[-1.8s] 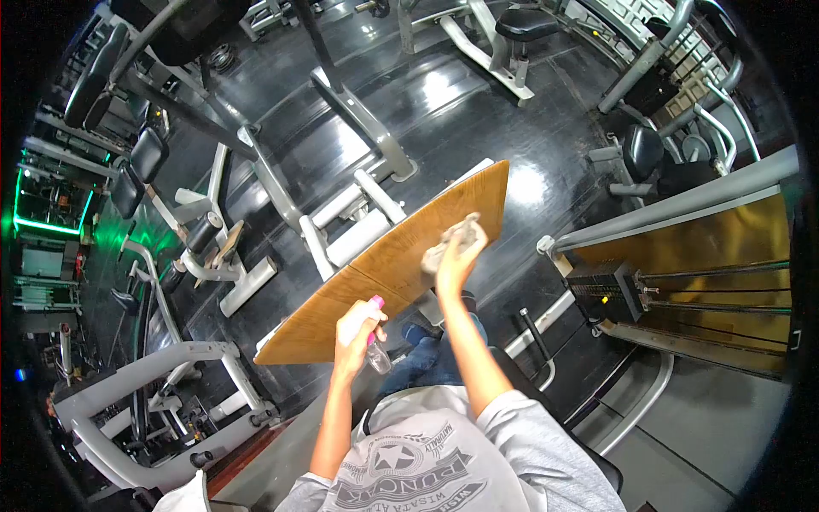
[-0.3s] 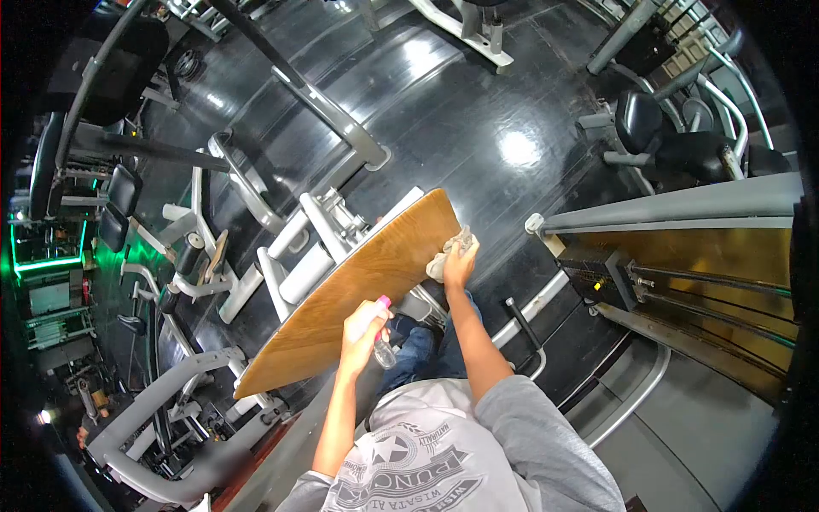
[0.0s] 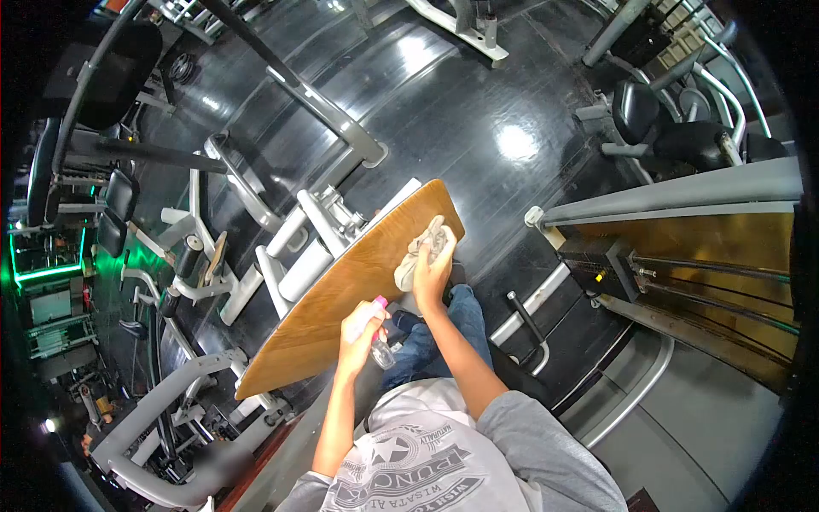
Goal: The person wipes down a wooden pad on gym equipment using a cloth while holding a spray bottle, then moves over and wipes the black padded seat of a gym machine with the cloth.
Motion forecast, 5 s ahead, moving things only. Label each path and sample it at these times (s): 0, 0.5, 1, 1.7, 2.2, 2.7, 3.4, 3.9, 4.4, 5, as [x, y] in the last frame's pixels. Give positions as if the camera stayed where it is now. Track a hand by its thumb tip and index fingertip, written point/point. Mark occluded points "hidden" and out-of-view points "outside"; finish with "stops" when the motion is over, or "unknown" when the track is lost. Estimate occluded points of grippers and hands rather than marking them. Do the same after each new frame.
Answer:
clear spray bottle with pink nozzle: [377, 337] [361, 356] [344, 375] [334, 392] [327, 398] [326, 404] [314, 414] [310, 417] [315, 426] [314, 428]
beige cleaning cloth: [421, 251] [411, 267] [407, 274] [375, 308] [373, 309] [354, 327] [336, 345] [320, 358] [303, 369] [301, 379]
left hand: [382, 309]/[386, 312] [366, 331]/[370, 333] [345, 354]/[351, 354] [334, 373]/[341, 373] [323, 379]/[331, 378] [318, 386]/[326, 385] [301, 396]/[312, 394] [299, 401]/[306, 399] [301, 411]/[309, 410] [299, 416]/[308, 411]
right hand: [427, 238]/[444, 222] [417, 252]/[435, 237] [411, 257]/[430, 245] [375, 295]/[394, 279] [376, 295]/[393, 281] [350, 315]/[368, 300] [330, 341]/[331, 330] [321, 357]/[308, 350] [308, 370]/[291, 365] [301, 379]/[290, 374]

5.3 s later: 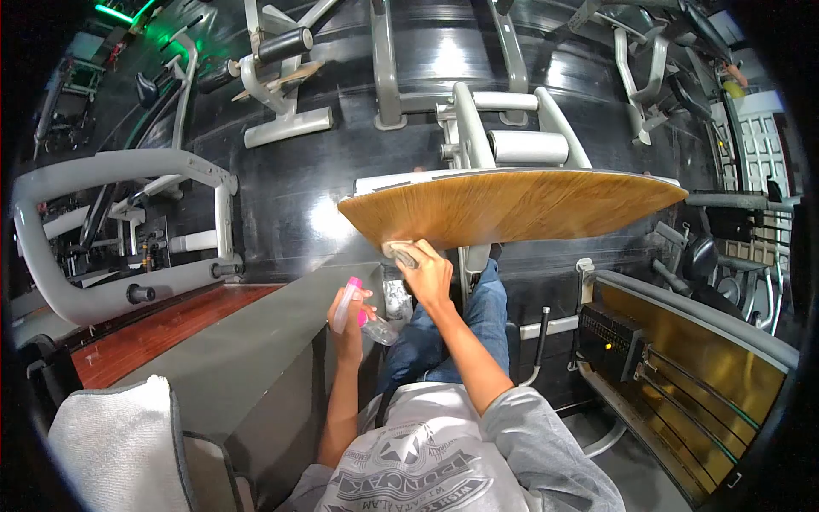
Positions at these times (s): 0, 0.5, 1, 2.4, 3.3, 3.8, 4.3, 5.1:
clear spray bottle with pink nozzle: [363, 317] [361, 317] [360, 317] [373, 310] [370, 312] [404, 307] [422, 286] [476, 279]
beige cleaning cloth: [401, 253] [406, 260] [380, 261] [398, 268] [389, 269] [483, 254] [513, 248] [551, 244]
left hand: [356, 290]/[366, 290] [353, 289]/[363, 290] [351, 289]/[361, 291] [368, 284]/[376, 285] [362, 281]/[372, 282] [406, 288]/[413, 284] [423, 264]/[430, 264] [492, 260]/[490, 267]
right hand: [399, 259]/[396, 242] [404, 263]/[402, 250] [380, 266]/[378, 250] [399, 260]/[401, 248] [402, 253]/[395, 249] [504, 246]/[499, 240] [533, 236]/[529, 237] [573, 230]/[568, 230]

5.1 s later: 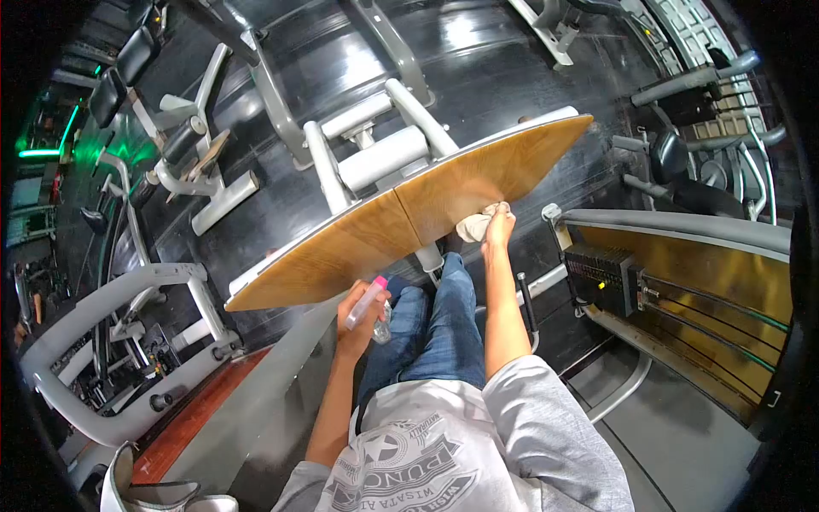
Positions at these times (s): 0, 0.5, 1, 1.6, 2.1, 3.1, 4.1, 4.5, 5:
clear spray bottle with pink nozzle: [374, 314] [396, 297] [439, 275] [473, 252] [485, 247] [357, 387] [515, 502] [563, 505] [632, 455]
beige cleaning cloth: [477, 224] [456, 236] [450, 245] [486, 221] [504, 210] [502, 275] [481, 364] [482, 428] [552, 448]
left hand: [382, 291]/[386, 295] [408, 274]/[410, 282] [453, 262]/[454, 264] [484, 244]/[487, 243] [495, 236]/[495, 237] [344, 342]/[357, 337] outside/[485, 499] outside/[535, 510] [614, 478]/[614, 467]
right hand: [496, 200]/[491, 203] [479, 212]/[477, 215] [474, 223]/[471, 224] [512, 201]/[513, 204] [526, 191]/[524, 197] [455, 270]/[432, 258] [439, 422]/[421, 422] [469, 461]/[456, 462] [552, 470]/[532, 473]

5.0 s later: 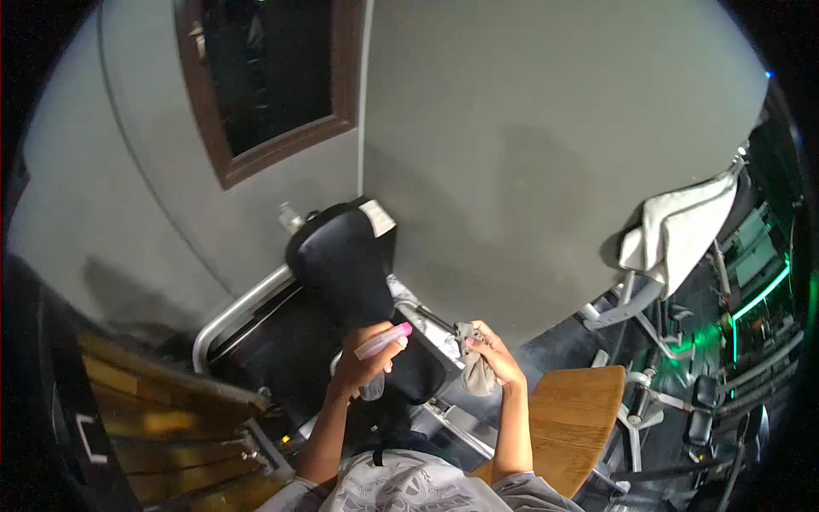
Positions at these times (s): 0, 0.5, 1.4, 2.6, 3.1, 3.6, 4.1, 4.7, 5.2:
clear spray bottle with pink nozzle: [375, 361] [295, 395] [290, 306] [311, 194] [331, 199] [330, 196] [329, 199] [326, 186] [314, 184]
beige cleaning cloth: [475, 362] [393, 371] [393, 277] [335, 238] [333, 261] [332, 233] [328, 235] [329, 238] [350, 205]
left hand: [404, 337]/[398, 346] [307, 363]/[313, 370] [296, 274]/[298, 275] [336, 187]/[336, 199] [350, 207]/[346, 217] [352, 201]/[348, 213] [351, 197]/[351, 211] [347, 192]/[339, 198] [330, 182]/[328, 191]
right hand: [466, 340]/[463, 325] [388, 353]/[386, 332] [394, 253]/[387, 248] [353, 227]/[356, 226] [352, 259]/[358, 260] [322, 222]/[354, 234] [318, 229]/[348, 233] [326, 233]/[347, 235] [348, 207]/[358, 200]

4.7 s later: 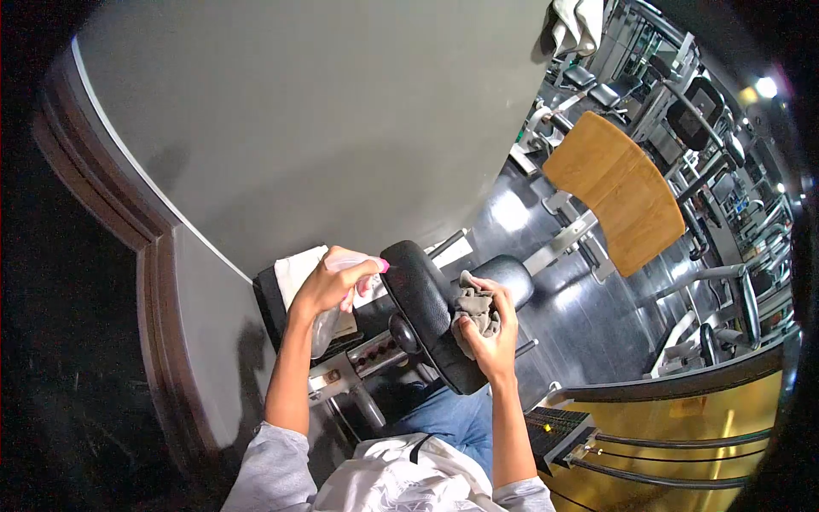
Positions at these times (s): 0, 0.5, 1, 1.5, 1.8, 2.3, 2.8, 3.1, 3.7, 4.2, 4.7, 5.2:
clear spray bottle with pink nozzle: [333, 303] [313, 328] [318, 312] [334, 309] [336, 320] [366, 360] [384, 371] [382, 366] [401, 364] [402, 365] [402, 363] [412, 347]
beige cleaning cloth: [473, 312] [402, 263] [379, 243] [399, 253] [398, 281] [396, 265] [453, 335] [441, 319] [458, 358] [475, 389] [477, 386] [504, 365]
left hand: [379, 260]/[373, 283] [332, 289]/[338, 303] [341, 284]/[343, 294] [360, 283]/[355, 292] [356, 290]/[353, 297] [383, 324]/[384, 321] [408, 340]/[403, 336] [387, 316]/[394, 324] [418, 316]/[424, 327] [417, 316]/[420, 331] [413, 314]/[415, 332] [439, 303]/[430, 322]
right hand: [464, 316]/[477, 280] [408, 269]/[394, 246] [390, 246]/[391, 239] [401, 256]/[395, 247] [402, 279]/[402, 270] [399, 266]/[406, 254] [453, 346]/[455, 330] [432, 335]/[435, 326] [449, 367]/[457, 349] [453, 397]/[469, 393] [463, 389]/[476, 385] [497, 361]/[498, 348]

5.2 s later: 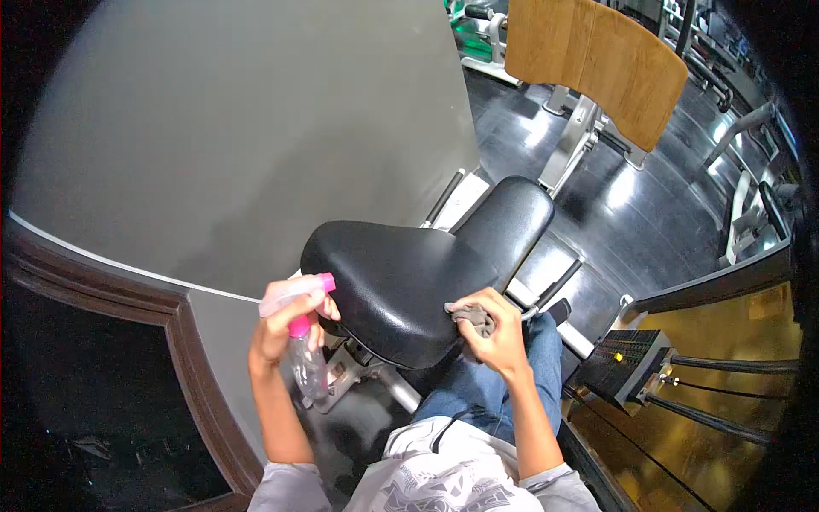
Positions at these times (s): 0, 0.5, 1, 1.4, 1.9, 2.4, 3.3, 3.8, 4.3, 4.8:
clear spray bottle with pink nozzle: [302, 338] [291, 267] [295, 262] [290, 270] [274, 263] [284, 245] [291, 240] [283, 243] [289, 242] [302, 232]
beige cleaning cloth: [472, 321] [461, 299] [445, 292] [427, 296] [401, 284] [372, 269] [347, 227] [340, 217] [365, 222] [388, 227]
left hand: [312, 287]/[326, 306] [315, 236]/[319, 263] [321, 233]/[317, 260] [311, 232]/[317, 260] [302, 240]/[307, 258] [309, 223]/[302, 231] [302, 215]/[299, 220] [290, 216]/[289, 225] [299, 215]/[292, 222] [314, 210]/[311, 211]
right hand: [462, 319]/[458, 303] [457, 305]/[444, 291] [443, 301]/[431, 287] [424, 301]/[407, 288] [398, 289]/[380, 277] [373, 277]/[356, 267] [344, 234]/[331, 225] [325, 223]/[323, 222] [348, 228]/[351, 232] [376, 224]/[370, 219]

